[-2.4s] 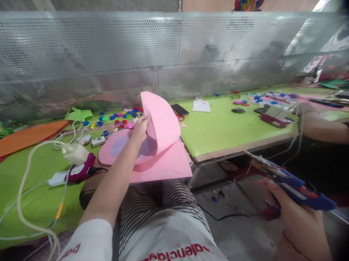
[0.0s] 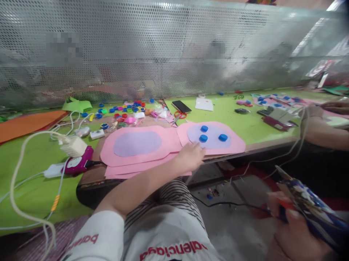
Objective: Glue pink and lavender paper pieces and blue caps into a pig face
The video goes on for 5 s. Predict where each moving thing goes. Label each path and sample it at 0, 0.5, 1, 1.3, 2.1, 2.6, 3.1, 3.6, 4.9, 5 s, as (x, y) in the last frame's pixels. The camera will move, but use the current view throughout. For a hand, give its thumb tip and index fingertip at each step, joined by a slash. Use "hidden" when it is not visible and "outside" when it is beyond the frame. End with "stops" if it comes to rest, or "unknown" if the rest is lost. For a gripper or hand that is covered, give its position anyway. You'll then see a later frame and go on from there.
blue hot glue gun: hidden hidden hidden (191, 158) (182, 153) (183, 154) (188, 154) (202, 142) (205, 139) (205, 139)
left hand: (203, 162)/(203, 151) (156, 154)/(162, 153) (159, 146)/(156, 152) (160, 148)/(157, 152) (161, 149)/(157, 152) (162, 152)/(160, 153) (165, 159)/(167, 155) (167, 162)/(168, 146) (168, 160)/(168, 144) (168, 160)/(168, 144)

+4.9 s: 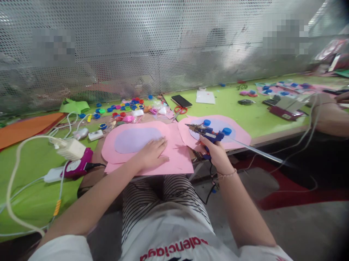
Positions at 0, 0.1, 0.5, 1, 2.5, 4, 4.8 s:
blue hot glue gun: (207, 134) (207, 134) (208, 134) (213, 147) (228, 86) (157, 113) (149, 118)
joined pink paper cutout with lavender ovals: (175, 136) (175, 136) (175, 136) (175, 136) (167, 98) (170, 136) (173, 133)
left hand: (169, 158)/(169, 141) (169, 158)/(169, 142) (169, 161)/(168, 143) (149, 172)/(146, 148) (104, 82)/(108, 85) (133, 174)/(136, 166) (161, 133)/(161, 136)
right hand: (200, 136)/(199, 143) (200, 136)/(199, 143) (201, 137)/(199, 144) (204, 151)/(204, 147) (212, 93)/(211, 95) (151, 112)/(154, 118) (148, 123)/(151, 125)

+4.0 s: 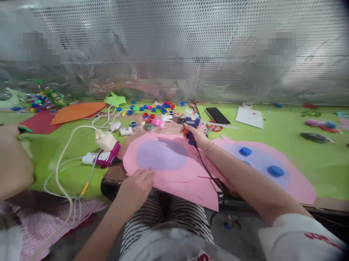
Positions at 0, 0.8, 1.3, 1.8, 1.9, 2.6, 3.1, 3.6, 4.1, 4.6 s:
blue hot glue gun: (190, 125) (180, 129) (250, 114) (230, 101) (215, 101) (205, 115) (210, 114) (208, 114) (206, 115) (198, 119)
joined pink paper cutout with lavender ovals: (202, 158) (216, 155) stops
left hand: (151, 182)/(155, 174) (188, 148)/(188, 151) (186, 164)/(192, 154) (191, 163)/(195, 150) (194, 162)/(197, 150) (196, 161)/(198, 146) (156, 115)/(155, 113) (155, 116)/(154, 115) (157, 115)/(158, 112) (164, 134)/(165, 132)
right hand: (184, 123)/(184, 129) (178, 134)/(180, 137) (241, 122)/(245, 121) (223, 107)/(221, 109) (211, 104)/(210, 108) (202, 118)/(201, 121) (206, 116)/(204, 120) (205, 116)/(203, 120) (201, 117)/(201, 121) (193, 122)/(193, 126)

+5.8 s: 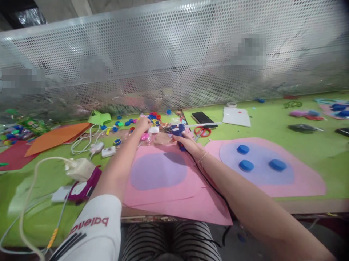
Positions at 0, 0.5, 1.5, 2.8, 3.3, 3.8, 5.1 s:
blue hot glue gun: (178, 131) (178, 130) (178, 131) (177, 133) (173, 140) (169, 145) (175, 138)
blue bottle cap: hidden hidden hidden (151, 147) (147, 151) (146, 154) (150, 153)
left hand: (152, 125)/(152, 125) (152, 118)/(154, 120) (134, 135)/(133, 134) (153, 151)/(152, 145) (143, 155)/(143, 150) (147, 160)/(146, 152) (151, 160)/(150, 153)
right hand: (172, 136)/(174, 138) (173, 135)/(175, 138) (173, 136)/(174, 141) (173, 139)/(175, 141) (168, 149)/(171, 150) (165, 154)/(168, 157) (168, 143)/(169, 144)

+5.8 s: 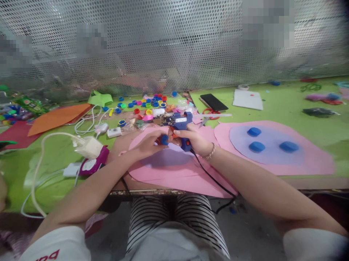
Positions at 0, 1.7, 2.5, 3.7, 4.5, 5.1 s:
blue hot glue gun: (181, 123) (186, 114) (196, 109) (181, 123) (178, 125) (178, 125)
blue bottle cap: (164, 139) hidden (158, 146) (148, 128) stops
left hand: (169, 146)/(168, 141) (179, 155)/(176, 156) (146, 132)/(150, 122) (151, 133)/(151, 124) stops
right hand: (174, 132)/(174, 136) (178, 121)/(181, 123) (190, 114)/(189, 115) (176, 133)/(176, 134) (173, 136)/(175, 136) (173, 136)/(176, 136)

